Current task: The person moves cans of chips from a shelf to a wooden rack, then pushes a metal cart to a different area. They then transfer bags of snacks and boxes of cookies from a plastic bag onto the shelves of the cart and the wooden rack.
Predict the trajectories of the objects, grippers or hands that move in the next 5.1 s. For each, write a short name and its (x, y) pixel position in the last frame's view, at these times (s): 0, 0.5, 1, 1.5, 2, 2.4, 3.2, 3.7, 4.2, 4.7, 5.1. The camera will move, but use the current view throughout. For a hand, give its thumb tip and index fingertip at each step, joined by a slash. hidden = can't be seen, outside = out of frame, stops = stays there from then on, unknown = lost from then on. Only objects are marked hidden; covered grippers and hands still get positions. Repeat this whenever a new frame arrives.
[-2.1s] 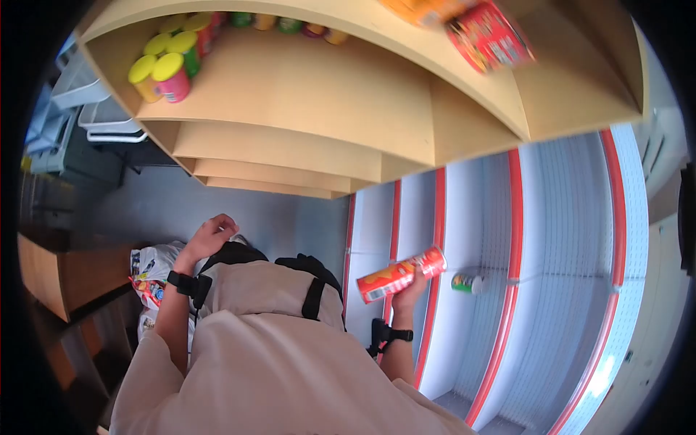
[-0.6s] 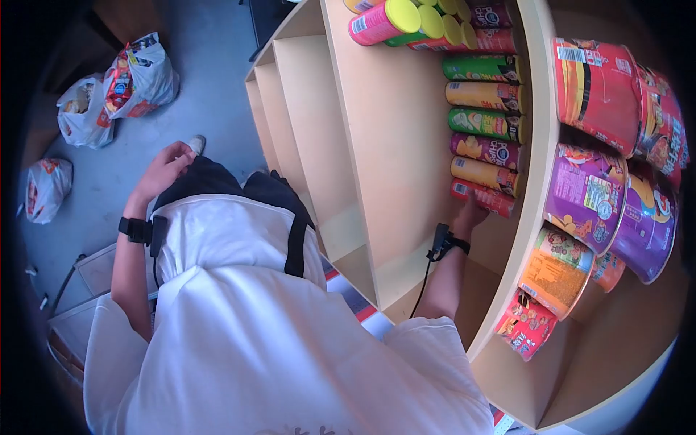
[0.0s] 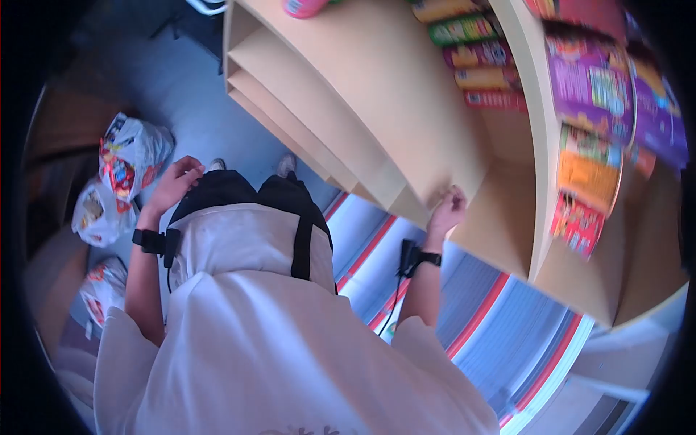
pair of short green chip cans: (402, 337) (402, 337) (402, 337) (403, 335) (417, 305) (404, 102) (447, 99) (462, 133) (456, 112) stops
pink can with yellow lid: (303, 7) (303, 7) (303, 7) (303, 7) (303, 7) (303, 7) (303, 7) (303, 7) outside outside outside
left hand: (200, 170)/(201, 173) (221, 183)/(217, 186) (255, 251)/(259, 240) (235, 221)/(228, 220) (287, 72)/(280, 71) (198, 128)/(194, 128) (271, 33)/outside (330, 1)/outside (291, 4)/outside (278, 11)/outside (308, 16)/outside
right hand: (449, 191)/(450, 189) (379, 336)/(381, 335) (402, 335)/(417, 338) (399, 334)/(412, 335) (396, 308)/(428, 303) (390, 131)/(431, 95) (447, 105)/(468, 86) (453, 137)/(488, 120) (303, 12)/outside (288, 3)/outside (301, 9)/outside

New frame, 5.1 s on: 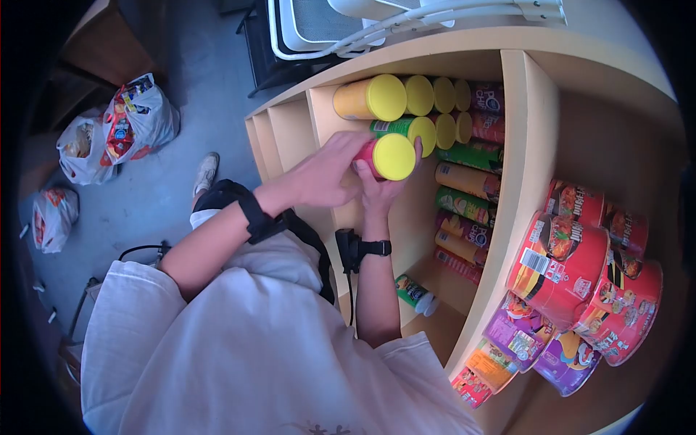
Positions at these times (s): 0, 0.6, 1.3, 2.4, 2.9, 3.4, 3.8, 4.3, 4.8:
pink can with yellow lid: (385, 157) (392, 186) (399, 192) (425, 163) stops
green can with yellow lid: (409, 134) (420, 174) (421, 180) (457, 160) stops
yellow can with yellow lid: (370, 99) (370, 99) (370, 99) (376, 99) (357, 122) (341, 137) (402, 198) (427, 195) (432, 194)
yellow can with yellow lid: (418, 96) (418, 96) (418, 96) (418, 96) (418, 96) (393, 121) (436, 206) (457, 188) (458, 192)
left hand: (357, 181)/(377, 133) (383, 197)/(418, 159) (401, 203)/(415, 172) (375, 133)/(364, 86) (358, 145)/(349, 97) (348, 165)/(337, 110) (391, 216)/(400, 174) (408, 205)/(411, 178) (408, 205)/(410, 171)
right hand: (355, 161)/(416, 141) (364, 196)/(420, 174) (376, 182)/(429, 187) (406, 153)/(429, 152) (374, 154)/(402, 146) (367, 131)/(395, 124) (416, 206)/(430, 205) (444, 198)/(442, 188) (412, 217)/(434, 206)

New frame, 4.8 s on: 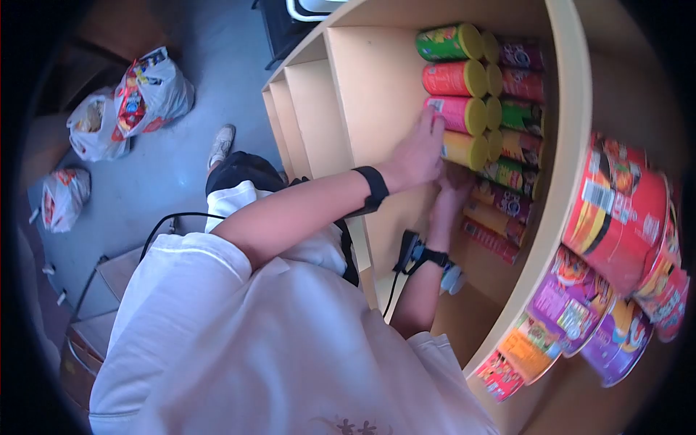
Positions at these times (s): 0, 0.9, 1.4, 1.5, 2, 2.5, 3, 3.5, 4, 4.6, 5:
pair of short green chip cans: (444, 274) (448, 258) (459, 227) (460, 217) (462, 185) (459, 181) (462, 192) (464, 202) stops
left hand: (437, 158)/(440, 119) (404, 186)/(401, 177) (392, 168)/(388, 162) (399, 172)/(395, 165) (395, 181)/(392, 174) (401, 175)/(398, 164) (431, 131)/(441, 124) (331, 205)/(337, 199) (220, 289)/(232, 275) (190, 255)/(202, 247) (163, 317)/(174, 311)
right hand: (440, 177)/(464, 167) (430, 248)/(453, 249) (443, 220)/(464, 216) (444, 210)/(463, 207) (439, 168)/(463, 169) (435, 179)/(460, 179) (300, 333)/(311, 334) (173, 349)/(182, 359) (164, 345)/(173, 357) (78, 240)/(76, 235) (64, 216)/(66, 211)

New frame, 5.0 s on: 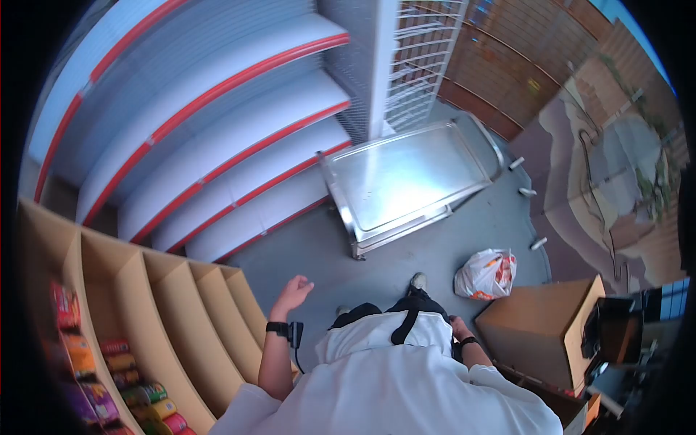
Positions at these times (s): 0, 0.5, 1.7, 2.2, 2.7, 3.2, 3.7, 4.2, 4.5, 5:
steel cart: (409, 177) (409, 177) (409, 170) (413, 177) (410, 184) (385, 201) (359, 213) (306, 224) (290, 229) (278, 231)
left hand: (313, 283)/(306, 279) (367, 212)/(349, 206) (502, 161)/(496, 157) (504, 167)/(499, 162) (507, 184)/(500, 176) (489, 188)/(480, 179) (463, 194)/(448, 196) (442, 232)/(433, 236) (507, 275)/(504, 278) (473, 235)/(471, 239)
right hand: (445, 322)/(446, 320) (490, 348)/(486, 350) (526, 262)/(524, 264) (549, 160)/(550, 163) (481, 134)/(480, 141) (451, 142)/(457, 144) (422, 148)/(428, 154) (367, 154)/(372, 161) (340, 152)/(348, 163) (319, 151)/(321, 161)

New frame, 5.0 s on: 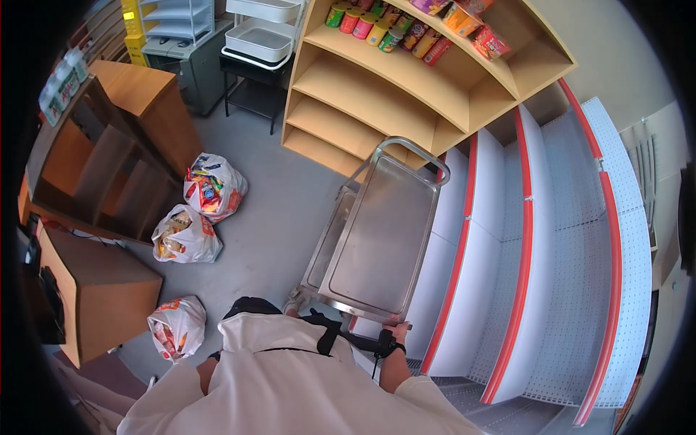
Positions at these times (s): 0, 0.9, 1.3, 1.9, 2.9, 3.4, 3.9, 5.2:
steel cart: (381, 239) (382, 237) (378, 225) (369, 211) (376, 225) (383, 223) (401, 231) (443, 221)
white plastic bag of colorful snacks: (214, 187) (214, 187) (214, 187) (213, 186) (216, 180) (247, 135) (419, 103) (471, 143)
blue and yellow snack packets: hidden (204, 168) (204, 168) (204, 168) (196, 174) (222, 137) (397, 130) (444, 185)
left hand: (220, 354)/(220, 349) (232, 335)/(229, 334) (193, 265)/(192, 271) (205, 200)/(199, 193) (202, 188)/(195, 184) (230, 144)/(225, 136) (367, 90)/(382, 78) (460, 138)/(470, 143)
right hand: (408, 321)/(399, 316) (409, 316)/(387, 318) (337, 298)/(324, 309) (305, 298)/(306, 304) (359, 318)/(375, 335) (349, 316)/(351, 324) (343, 303)/(350, 314) (394, 233)/(403, 242)

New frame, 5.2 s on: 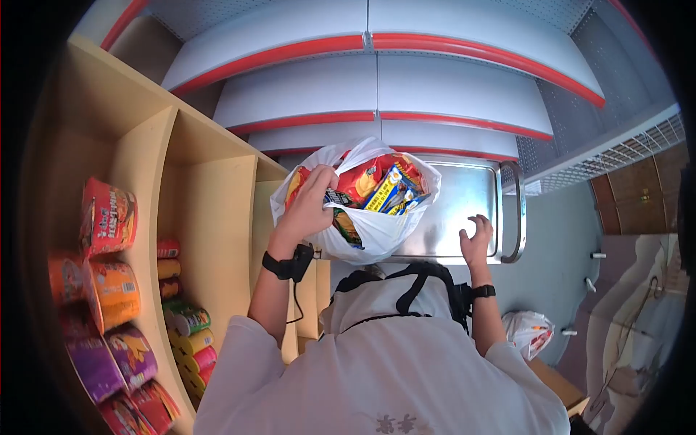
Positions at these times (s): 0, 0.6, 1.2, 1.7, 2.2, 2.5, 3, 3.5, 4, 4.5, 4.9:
white plastic bag of colorful snacks: (357, 201) (331, 200) (359, 178) stops
blue and yellow snack packets: (394, 192) (388, 200) (392, 199) (407, 206) (383, 213) (343, 204) (330, 205) (362, 205) (363, 206) (370, 199) (372, 184)
left hand: (326, 203)/(332, 186) (350, 289)/(361, 283) (392, 228)/(382, 218) (408, 227)/(385, 182) (402, 226)/(361, 191) (351, 223)/(325, 204) (348, 227)/(328, 202) (362, 242)/(342, 207) (351, 226)/(311, 205) (378, 234)/(336, 192) (389, 216)/(345, 181)
right hand: (463, 232)/(470, 219) (415, 208)/(411, 182) (423, 211)/(409, 199) (430, 195)/(422, 178) (396, 193)/(390, 170) (390, 205)/(382, 149) (374, 218)/(362, 175) (367, 233)/(361, 183) (366, 230)/(363, 179) (374, 217)/(377, 172) (395, 201)/(392, 159)

